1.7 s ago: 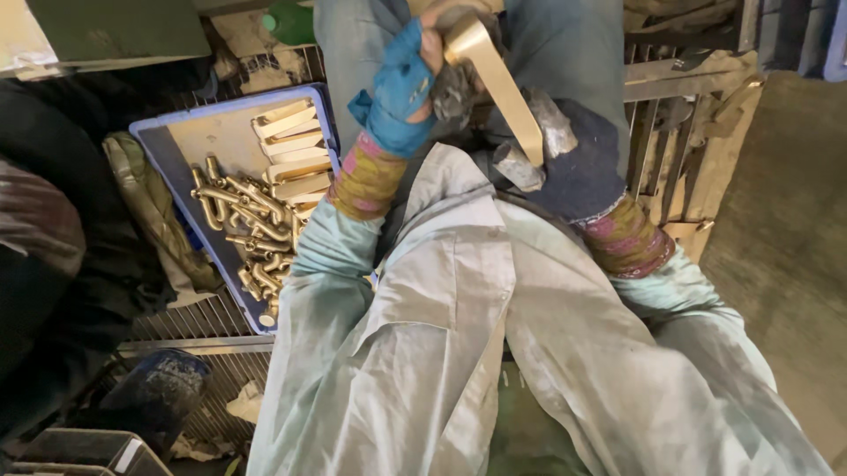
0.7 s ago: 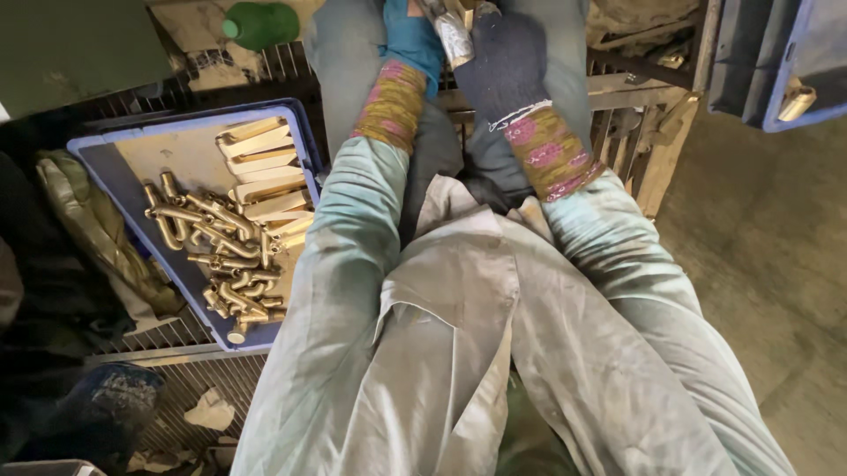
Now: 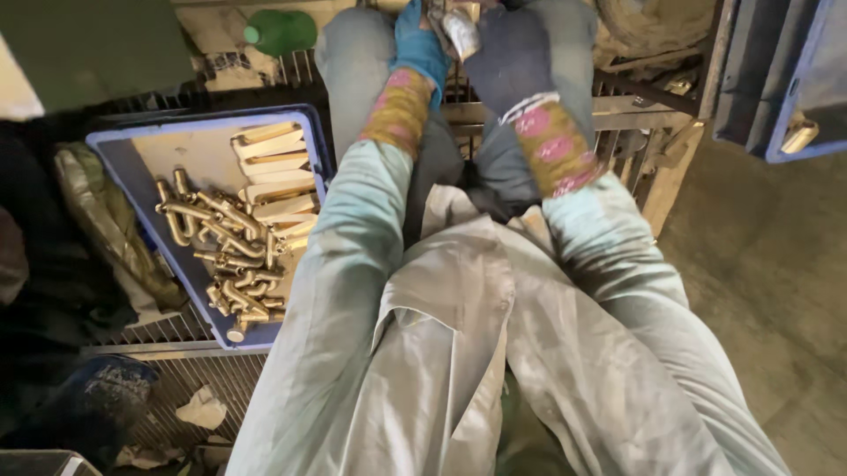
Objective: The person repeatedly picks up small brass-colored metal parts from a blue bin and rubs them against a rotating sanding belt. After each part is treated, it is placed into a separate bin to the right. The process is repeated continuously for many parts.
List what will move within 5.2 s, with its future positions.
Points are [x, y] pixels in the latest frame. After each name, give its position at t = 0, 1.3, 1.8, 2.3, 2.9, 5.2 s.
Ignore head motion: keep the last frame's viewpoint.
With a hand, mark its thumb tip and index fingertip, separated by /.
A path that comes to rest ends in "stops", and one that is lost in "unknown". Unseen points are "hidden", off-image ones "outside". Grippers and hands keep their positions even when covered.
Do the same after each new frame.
brass lever door handle: [463, 9] [492, 189] [488, 182] [426, 144] [279, 222] hidden
left hand: outside [417, 195]/[450, 138] [447, 206]/[446, 138] [385, 130]/[376, 106] [237, 226]/[248, 224] [349, 109]/[356, 91]
right hand: [468, 40]/[487, 31] [515, 223]/[531, 175] [509, 215]/[513, 178] [446, 192]/[451, 152] [481, 169]/[472, 158] [745, 133]/[796, 79]

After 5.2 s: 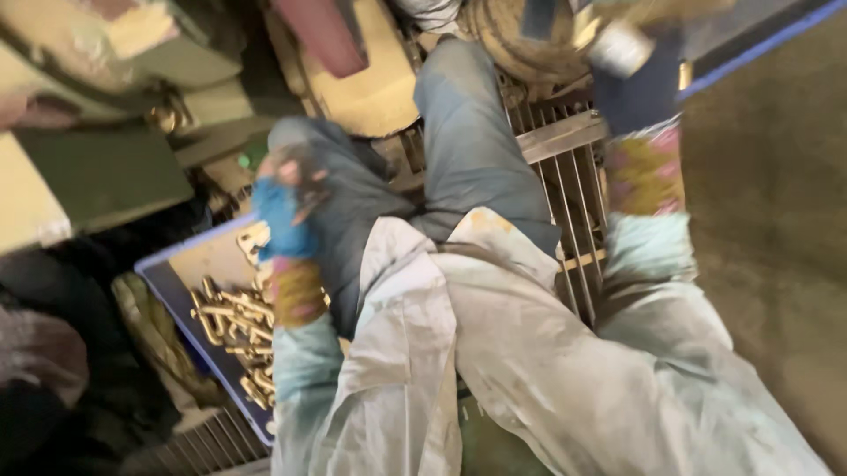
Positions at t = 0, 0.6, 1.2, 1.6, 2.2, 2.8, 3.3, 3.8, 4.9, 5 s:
brass lever door handle: [635, 13] [388, 163] [382, 100] [376, 91] [370, 89] [364, 93] [370, 91] [384, 114] [376, 91] [374, 91]
left hand: [287, 166]/[290, 152] [335, 163]/[341, 140] [344, 96]/[343, 76] [349, 78]/[353, 81] [353, 92]/[345, 80] [323, 91]/[353, 91] [336, 86]/[357, 86] [327, 104]/[366, 130] [358, 91]/[349, 76] [361, 90]/[351, 75]
right hand: [552, 42]/outside [412, 188]/[402, 147] [379, 142]/[394, 125] [362, 116]/[386, 110] [359, 110]/[380, 99] [350, 101]/[368, 99] [359, 108]/[384, 108] [406, 184]/[416, 154] [365, 119]/[391, 114] [364, 116]/[390, 114]

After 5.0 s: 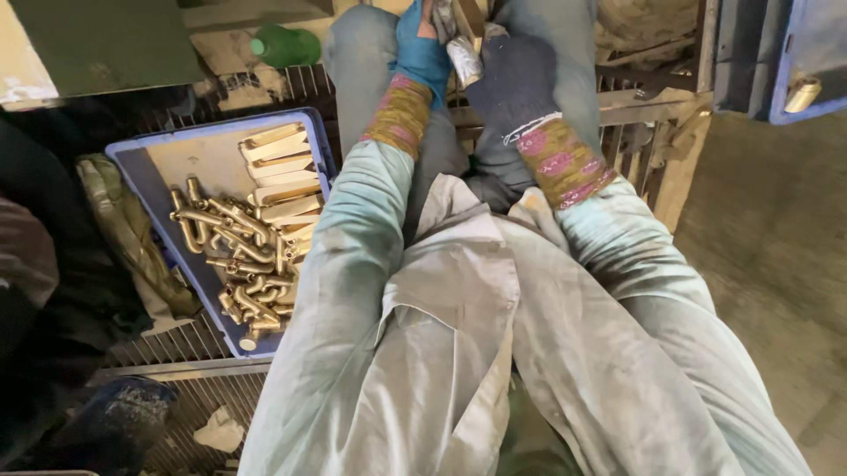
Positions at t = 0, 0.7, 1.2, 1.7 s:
brass lever door handle: [467, 20] [468, 25] [439, 3] [481, 123]
left hand: [444, 11]/outside [454, 34]/[427, 1] outside/[432, 7] [407, 114]/[426, 82]
right hand: [459, 49]/[487, 56] [456, 40]/[482, 45] [449, 31]/[470, 27] [513, 159]/[507, 114]

